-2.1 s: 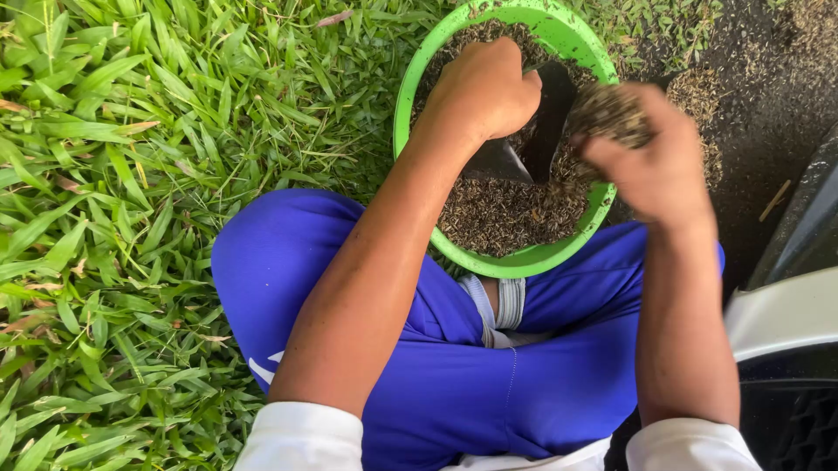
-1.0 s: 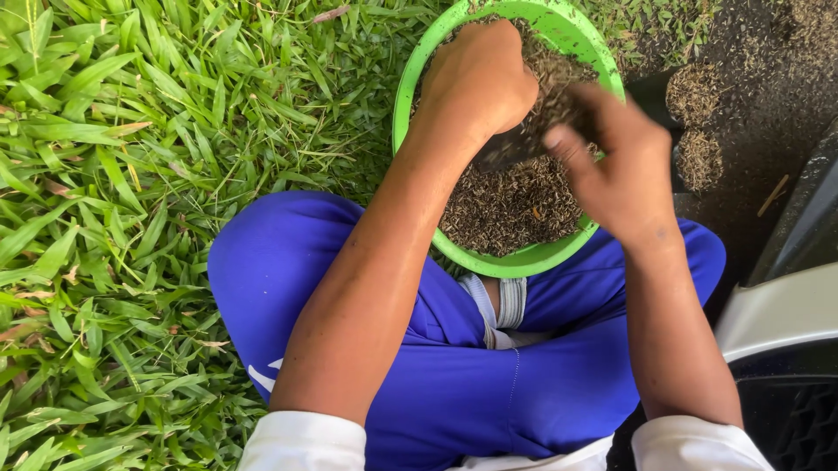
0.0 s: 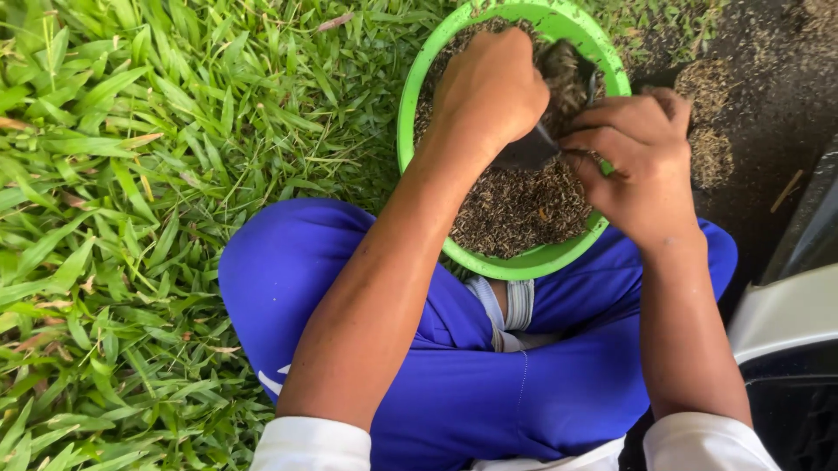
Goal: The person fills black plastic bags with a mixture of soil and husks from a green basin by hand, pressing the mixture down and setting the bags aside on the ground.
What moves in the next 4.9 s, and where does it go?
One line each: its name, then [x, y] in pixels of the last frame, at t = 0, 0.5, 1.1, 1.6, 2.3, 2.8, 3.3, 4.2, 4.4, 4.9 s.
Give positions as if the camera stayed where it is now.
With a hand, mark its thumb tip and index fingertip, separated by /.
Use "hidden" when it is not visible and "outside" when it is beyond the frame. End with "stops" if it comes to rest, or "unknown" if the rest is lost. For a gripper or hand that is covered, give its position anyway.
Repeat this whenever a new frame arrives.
black plastic bag: [553, 111] [562, 112] [547, 124] [569, 107] [562, 120] [547, 142] [539, 146] [541, 141] [550, 141] [561, 127]
left hand: [532, 76]/[518, 79] [547, 87]/[530, 104] [535, 89]/[517, 97] [541, 41]/[535, 54] [548, 47]/[540, 54] [541, 103]/[527, 102] [536, 99]/[521, 103] [541, 99]/[524, 100] [541, 108]/[520, 103] [536, 122]/[522, 113]
right hand: [569, 159]/[575, 141] [503, 207]/[530, 125] [529, 175]/[546, 119] [496, 246]/[531, 172] [538, 210]/[547, 158] [533, 219]/[534, 170] [542, 207]/[549, 174] [520, 207]/[563, 118] [522, 197]/[558, 114] [531, 201]/[553, 126]

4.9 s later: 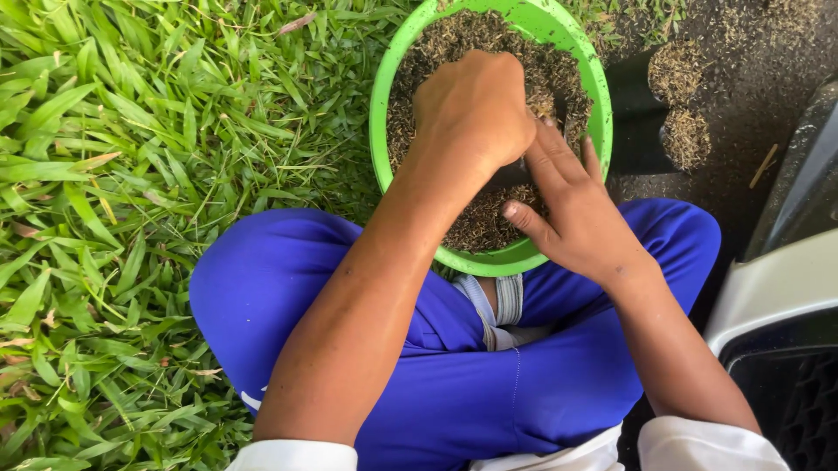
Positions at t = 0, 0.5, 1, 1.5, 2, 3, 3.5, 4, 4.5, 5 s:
black plastic bag: [540, 120] [535, 139] [539, 145] [535, 138] [545, 130] [435, 16] [481, 30] [525, 124] [511, 127] [510, 130]
left hand: [514, 116]/[499, 108] [523, 111]/[492, 115] [524, 115]/[496, 118] [519, 89]/[501, 125] [526, 98]/[507, 123] outside/[307, 13] outside/[373, 9] [513, 49]/[498, 70] [511, 74]/[494, 79] [517, 73]/[506, 89]
right hand: [513, 199]/[530, 120] [561, 138]/[585, 101] [694, 12]/outside [568, 152]/[568, 155] [550, 159]/[574, 125] [397, 135]/[404, 79] [398, 162]/[394, 120] [497, 222]/[504, 172] [504, 229]/[511, 178] [587, 157]/[602, 100]

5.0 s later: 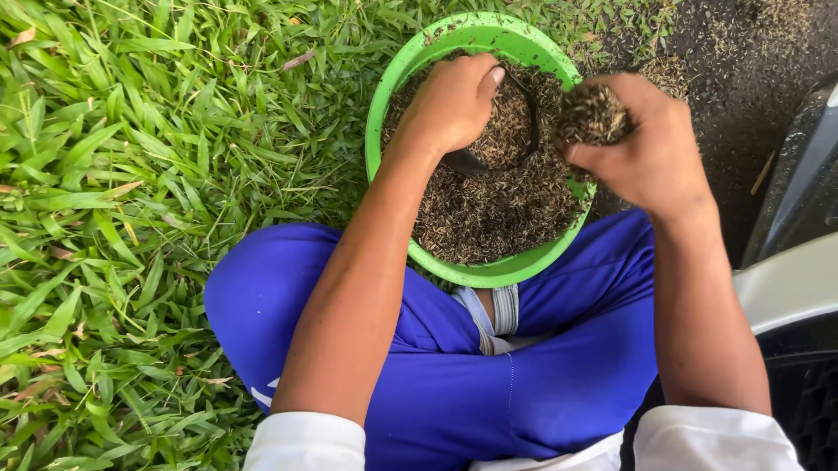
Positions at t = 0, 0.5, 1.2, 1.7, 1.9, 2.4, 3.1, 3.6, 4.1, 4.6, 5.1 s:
black plastic bag: [495, 128] [504, 121] [507, 124] [493, 129] [495, 124] [502, 129] [502, 120] [507, 123] [504, 123] [533, 115] [515, 122]
left hand: [497, 73]/[489, 90] [473, 92]/[490, 54] [478, 94]/[468, 102] [485, 18]/[468, 112] [489, 16]/[468, 115] [511, 56]/[480, 98] [546, 188]/[524, 100] [538, 130]/[506, 70] [476, 86]/[461, 121] [516, 49]/[487, 115] [506, 54]/[486, 109]
right hand: [568, 149]/[577, 93] [529, 154]/[550, 45] [539, 180]/[563, 133] [491, 162]/[523, 80] [483, 171]/[515, 80] [563, 121]/[579, 73] [531, 240]/[531, 182] [540, 224]/[529, 184] [555, 182]/[564, 144] [570, 130]/[605, 59] [511, 166]/[535, 85]

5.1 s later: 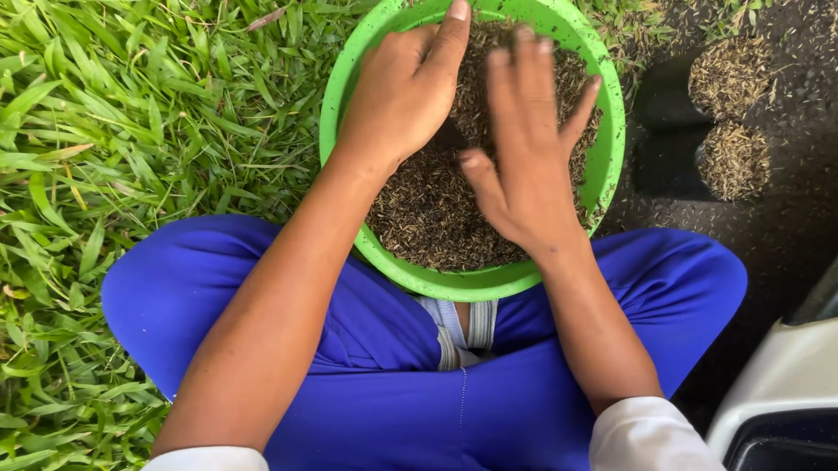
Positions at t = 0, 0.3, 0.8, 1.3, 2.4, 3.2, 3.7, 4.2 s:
black plastic bag: [474, 98] [483, 92] [479, 81] [495, 74] [500, 73] [524, 44] outside [773, 97]
left hand: [462, 8]/[448, 79] [480, 22]/[456, 37] [455, 46]/[430, 69] [458, 40]/[432, 53] [477, 57]/[454, 59] [493, 6]/[471, 12] outside outside
right hand: [457, 150]/[502, 57] [492, 138]/[528, 49] [458, 138]/[472, 74] [529, 99]/[529, 118] [465, 146]/[497, 74] [575, 62]/[563, 107] outside [795, 127]/[775, 135]

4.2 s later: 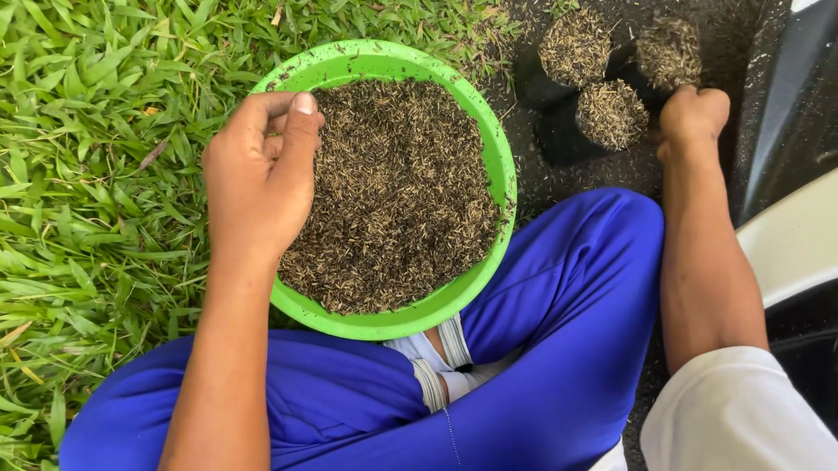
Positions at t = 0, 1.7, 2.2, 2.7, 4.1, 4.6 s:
black plastic bag: [659, 63] hidden hidden hidden [589, 273] [589, 273]
black plastic bag: hidden outside outside outside [334, 273] [306, 262]
left hand: [309, 104]/[308, 108] outside unknown
right hand: [691, 82]/[679, 94] [352, 311]/[362, 263] unknown

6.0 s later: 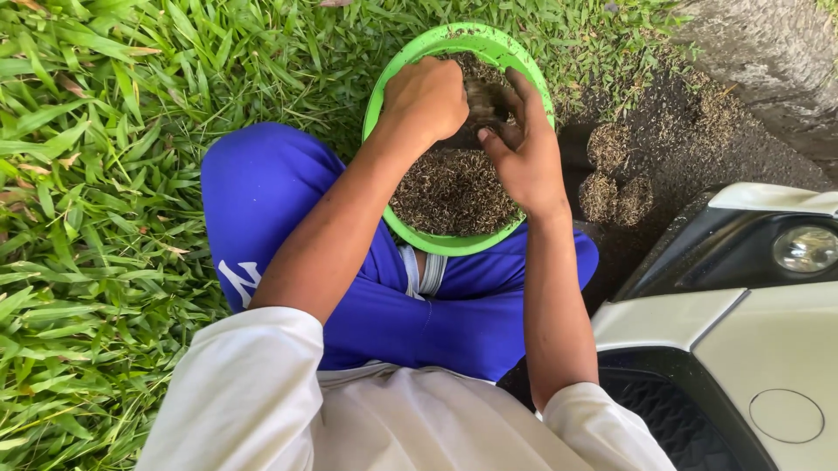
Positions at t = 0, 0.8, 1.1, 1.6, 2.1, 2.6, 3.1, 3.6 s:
black plastic bag: [474, 111] [472, 128] [469, 130] [460, 135] [464, 140] [469, 136] [459, 138] [457, 130]
left hand: [454, 97]/[444, 97] [470, 79]/[454, 95] [468, 83]/[454, 97] [469, 85]/[464, 92] [480, 100]/[471, 105] [481, 101]/[461, 82] [469, 109]/[452, 90] [455, 107]/[450, 107]
right hand: [485, 130]/[512, 78] [452, 226]/[473, 162] [469, 216]/[479, 163] [468, 204]/[497, 138] [446, 207]/[464, 157] [453, 211]/[456, 171] [490, 176]/[494, 146] [468, 136]/[493, 89]

